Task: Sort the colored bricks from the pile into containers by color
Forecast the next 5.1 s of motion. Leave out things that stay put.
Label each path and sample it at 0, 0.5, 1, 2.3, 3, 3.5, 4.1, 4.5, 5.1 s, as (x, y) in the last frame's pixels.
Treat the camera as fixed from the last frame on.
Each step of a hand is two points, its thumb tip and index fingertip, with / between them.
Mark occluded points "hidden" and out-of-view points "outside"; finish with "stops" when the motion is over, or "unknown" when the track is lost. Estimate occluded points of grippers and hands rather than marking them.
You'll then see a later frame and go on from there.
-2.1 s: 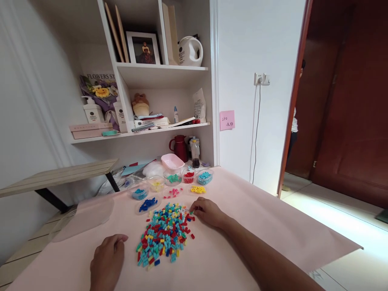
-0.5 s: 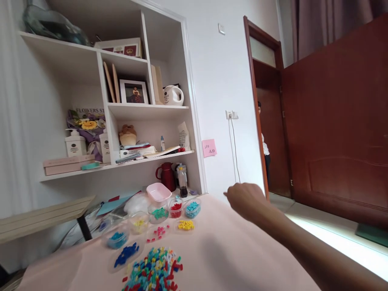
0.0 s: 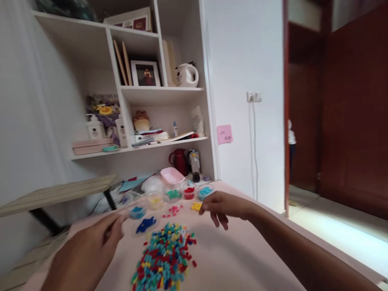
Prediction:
left hand: (120, 222)/(121, 223) (132, 227)/(135, 222) (135, 246)/(141, 242) (135, 266)/(150, 246) (131, 252)/(139, 247) stops
right hand: (203, 209)/(201, 219) (189, 217)/(185, 220) (176, 225)/(174, 228) unknown

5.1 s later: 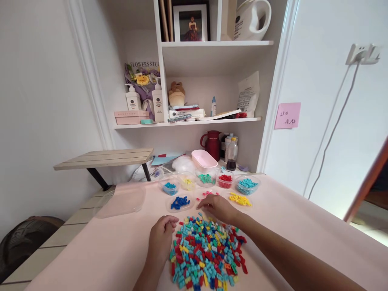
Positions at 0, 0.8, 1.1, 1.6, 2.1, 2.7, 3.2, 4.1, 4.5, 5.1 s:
light blue brick: hidden hidden hidden (257, 227) (266, 232) (266, 232) (266, 232) (260, 228) stops
left hand: (171, 224)/(178, 222) (171, 224)/(178, 222) (172, 223)/(178, 222) (173, 221)/(177, 219) (166, 211)/(159, 193) (158, 194)/(161, 187) (158, 194)/(160, 186) (156, 211)/(158, 208) (157, 212)/(160, 208) (160, 212)/(164, 210)
right hand: (207, 209)/(198, 210) (210, 215)/(205, 215) (222, 207)/(219, 208) (262, 226)/(263, 232) (279, 176)/(285, 147) (274, 183)/(266, 156) (266, 219)/(257, 221) (265, 233)/(258, 233) (263, 232)/(259, 234) (263, 229)/(258, 229)

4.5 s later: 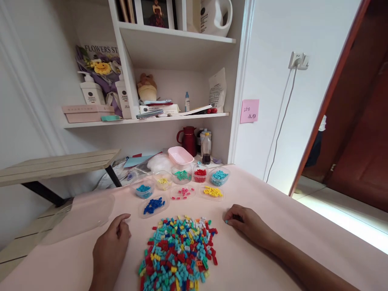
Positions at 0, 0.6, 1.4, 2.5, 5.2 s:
right hand: (231, 222)/(228, 224) (230, 219)/(227, 219) (224, 176)/(218, 175) (209, 225)/(202, 221) (209, 205)/(205, 210)

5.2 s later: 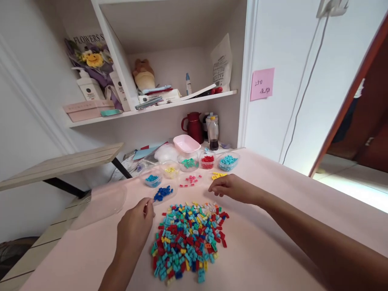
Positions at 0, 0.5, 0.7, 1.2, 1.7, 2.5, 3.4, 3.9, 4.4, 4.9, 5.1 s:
right hand: (216, 192)/(212, 196) (228, 208)/(223, 208) (228, 209)/(223, 208) (227, 213)/(221, 213) (216, 200)/(210, 203) (214, 203)/(207, 202) (198, 203)/(189, 208) (222, 199)/(218, 201) (217, 207)/(207, 207) (223, 219)/(213, 216) (221, 207)/(212, 208)

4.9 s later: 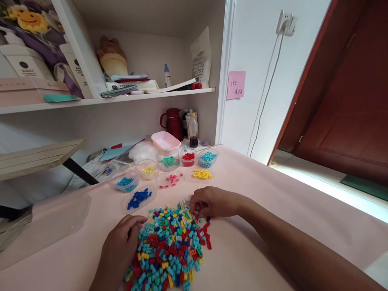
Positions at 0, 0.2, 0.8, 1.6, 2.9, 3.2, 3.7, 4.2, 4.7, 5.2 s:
right hand: (205, 218)/(195, 217) (203, 206)/(194, 208) (208, 220)/(198, 213) (207, 218)/(199, 211) (217, 156)/(218, 160) (218, 147)/(216, 149) (221, 160)/(218, 159) (220, 163)/(218, 162) (218, 151)/(215, 147) (196, 179)/(192, 181)

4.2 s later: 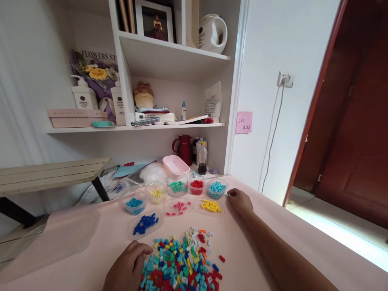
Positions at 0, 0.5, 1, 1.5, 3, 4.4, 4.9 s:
right hand: (230, 195)/(229, 194) (229, 182)/(226, 178) (207, 210)/(203, 212) (210, 261)/(201, 260) (216, 261)/(205, 255) (210, 252)/(205, 248) (221, 179)/(218, 176)

